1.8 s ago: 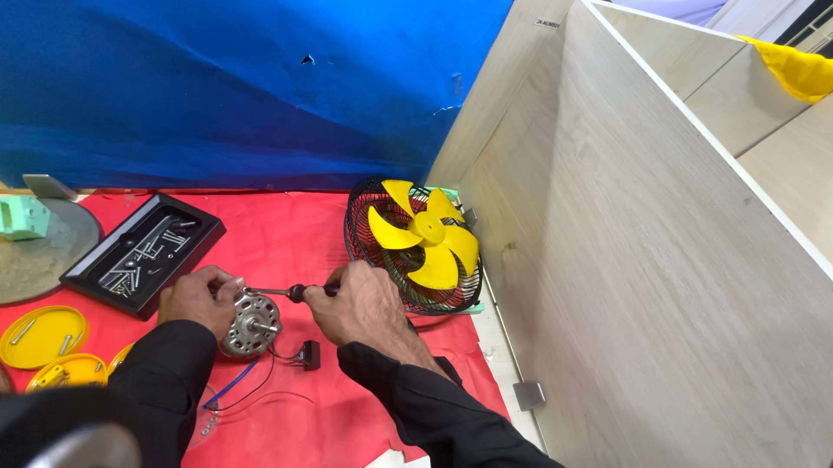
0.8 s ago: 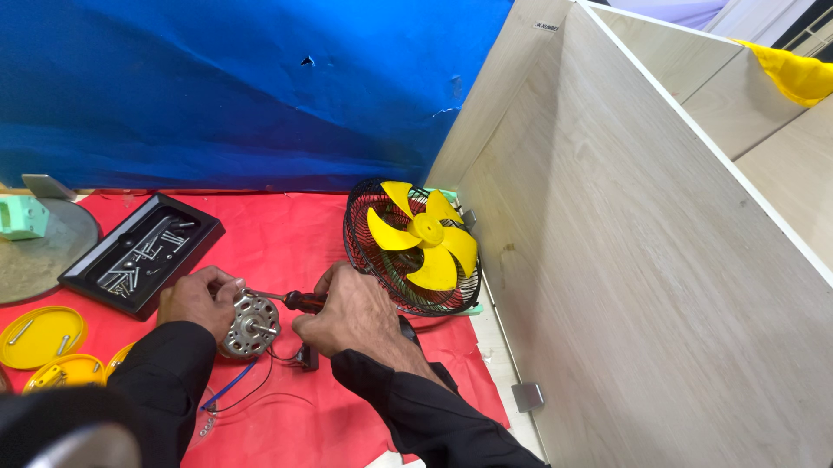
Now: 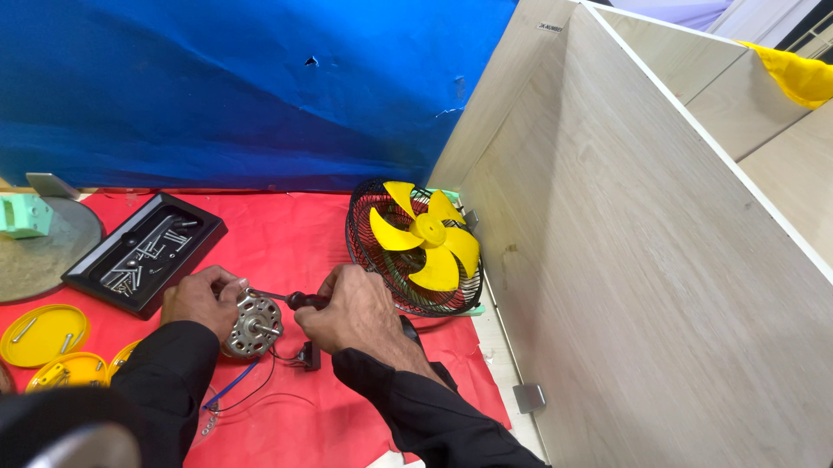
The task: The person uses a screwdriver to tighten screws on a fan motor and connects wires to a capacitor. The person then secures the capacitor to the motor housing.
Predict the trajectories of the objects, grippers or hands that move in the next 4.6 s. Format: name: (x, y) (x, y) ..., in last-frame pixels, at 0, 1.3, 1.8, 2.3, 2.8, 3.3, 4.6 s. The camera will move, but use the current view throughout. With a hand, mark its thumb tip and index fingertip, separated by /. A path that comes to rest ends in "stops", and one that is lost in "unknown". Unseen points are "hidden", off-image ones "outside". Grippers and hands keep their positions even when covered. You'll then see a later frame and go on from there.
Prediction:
right hand: (304, 311)/(329, 307) (306, 314)/(330, 312) (301, 311)/(329, 318) (305, 314)/(329, 300) (303, 294)/(325, 301) (308, 302)/(330, 305) (306, 316)/(336, 305)

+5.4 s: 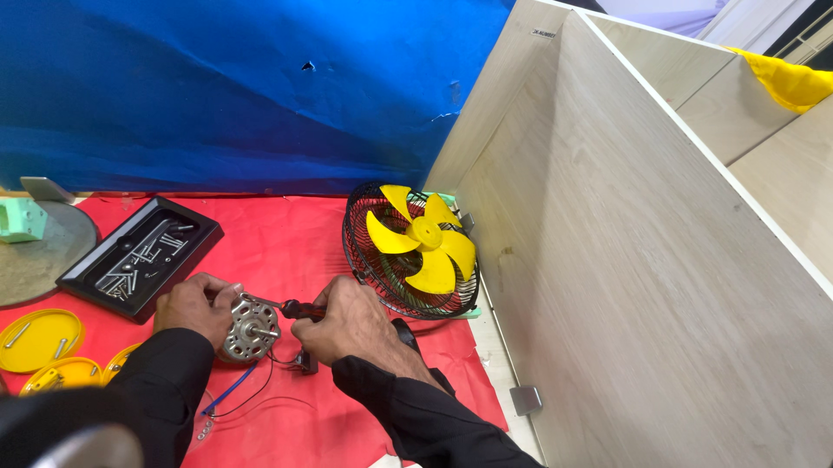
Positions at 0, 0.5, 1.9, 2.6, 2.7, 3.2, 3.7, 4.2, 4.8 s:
screwdriver with red and black handle: (292, 308) (292, 309) (286, 309) (281, 307) (282, 306) (276, 300) (280, 316) (284, 316) (258, 309)
left hand: (236, 290)/(226, 294) (236, 289)/(227, 293) (252, 322)/(231, 287) (246, 327)/(235, 291) (248, 324)/(236, 290) (252, 330)/(243, 291) (254, 331)/(249, 290) (251, 329)/(247, 291) (249, 325)/(249, 291)
right hand: (299, 324)/(322, 319) (299, 310)/(326, 318) (291, 323)/(318, 319) (296, 322)/(318, 327) (299, 321)/(316, 324) (303, 336)/(285, 301) (289, 335)/(302, 337) (283, 323)/(298, 326) (282, 345)/(285, 339)

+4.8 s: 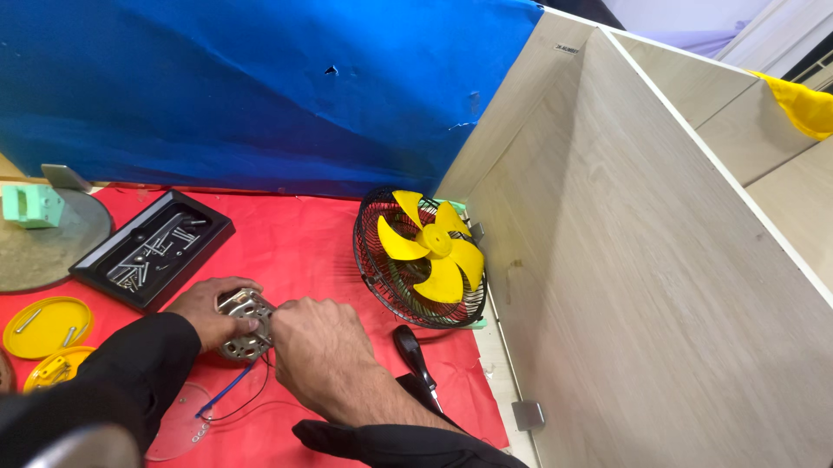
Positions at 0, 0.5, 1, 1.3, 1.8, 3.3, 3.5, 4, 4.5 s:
metal fan motor with wired capacitor: (246, 325) (244, 325) (242, 324) (239, 325) (227, 330) (245, 328) stops
screwdriver with red and black handle: (271, 312) (278, 313) (285, 312) (282, 308) (313, 314) (318, 329) (319, 330) (324, 336) (318, 325)
left hand: (257, 325)/(257, 291) (255, 326)/(255, 292) (251, 326)/(249, 291) (247, 324)/(246, 292) (249, 316)/(224, 300) (240, 311)/(228, 319) (234, 319)/(231, 314) (236, 319)/(235, 321) (206, 303)/(211, 297)
right hand: (293, 349)/(296, 343) (281, 331)/(295, 344) (284, 312)/(298, 327) (283, 304)/(303, 314) (317, 329)/(324, 327) (318, 356)/(333, 333) (326, 365)/(334, 337) (329, 373)/(341, 346) (331, 319)/(338, 324)

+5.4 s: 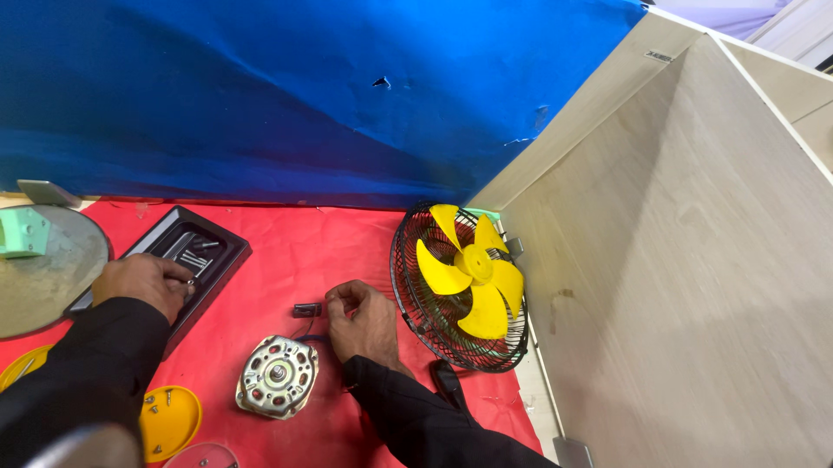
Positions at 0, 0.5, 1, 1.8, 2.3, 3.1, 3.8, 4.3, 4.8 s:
long silver bolt: hidden hidden hidden (192, 269) (210, 267) (301, 329) (313, 337) (315, 341) (318, 343)
left hand: (185, 281)/(186, 273) (189, 274)/(187, 271) (194, 269)/(190, 263) (196, 285)/(183, 268) (211, 281)/(198, 273) (298, 327)/(292, 315) stops
right hand: (335, 298)/(333, 298) (332, 299)/(329, 302) (333, 303)/(330, 305) (335, 306)/(334, 309) (332, 304)/(331, 306) (312, 322)/(309, 332) (339, 321)/(326, 325) (343, 327)/(330, 331) (342, 332)/(330, 335)

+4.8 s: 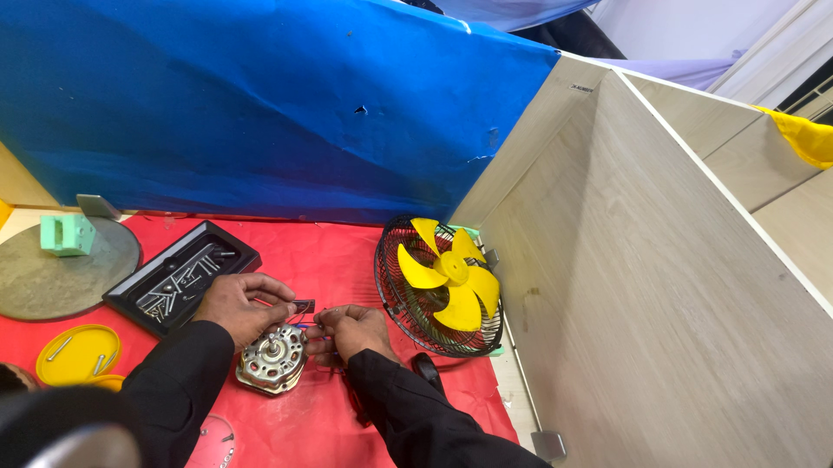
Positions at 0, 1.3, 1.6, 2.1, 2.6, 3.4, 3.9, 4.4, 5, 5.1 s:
metal fan motor with wired capacitor: (271, 359) (271, 359) (271, 359) (275, 362) (284, 372) (281, 376) (284, 378) (286, 379) (294, 386) (286, 387)
long silver bolt: (307, 325) (302, 316) (298, 329) (289, 341) (288, 334) hidden hidden hidden (289, 349) (286, 354)
left hand: (291, 310)/(290, 299) (272, 312)/(274, 303) (243, 327)/(256, 319) (253, 336)/(259, 330) (269, 339)/(280, 332) (262, 337)/(270, 335) (261, 345)/(278, 340) (277, 342)/(288, 337) (278, 329)/(290, 318) (278, 328)/(292, 318)
right hand: (328, 315)/(318, 319) (296, 322)/(310, 326) (300, 331)/(302, 329) (291, 345)/(298, 345) (289, 339)/(298, 331) (287, 323)/(278, 326) (279, 330)/(282, 327) (286, 340)/(289, 336) (297, 361)/(303, 355) (294, 371)/(300, 365)

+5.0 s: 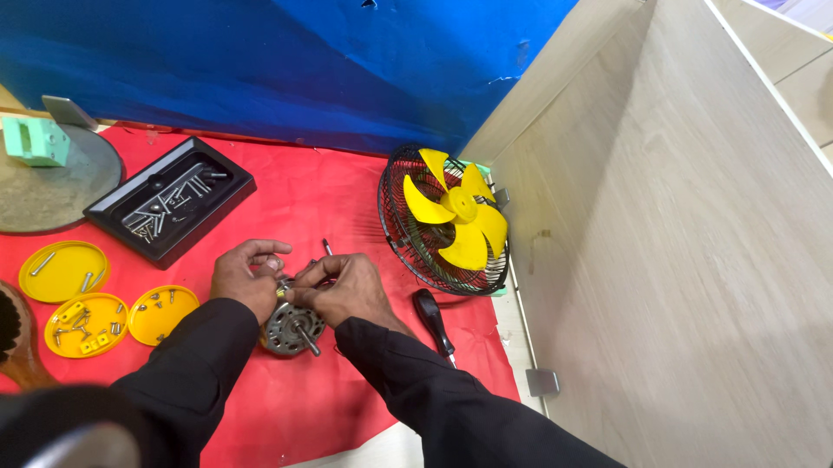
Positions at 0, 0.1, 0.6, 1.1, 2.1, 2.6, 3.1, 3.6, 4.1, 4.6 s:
long silver bolt: (285, 285) (283, 290) (286, 293) (294, 294) (299, 296) (297, 294) (302, 293) hidden hidden hidden
left hand: (272, 263)/(286, 252) (273, 262)/(288, 252) (273, 262)/(284, 249) (282, 283)/(281, 273) (285, 283)/(285, 277) (284, 280)/(283, 276) (288, 283)/(288, 277) (295, 296)/(294, 278) (296, 289)/(295, 271) (297, 289)/(296, 272)
right hand: (294, 298)/(301, 292) (291, 307)/(297, 302) (288, 312)/(300, 307) (295, 315)/(304, 285) (301, 317)/(309, 289) (299, 315)/(308, 295) (301, 311)/(314, 297) (311, 296)/(324, 291) (316, 295)/(327, 288) (321, 287)/(327, 279)

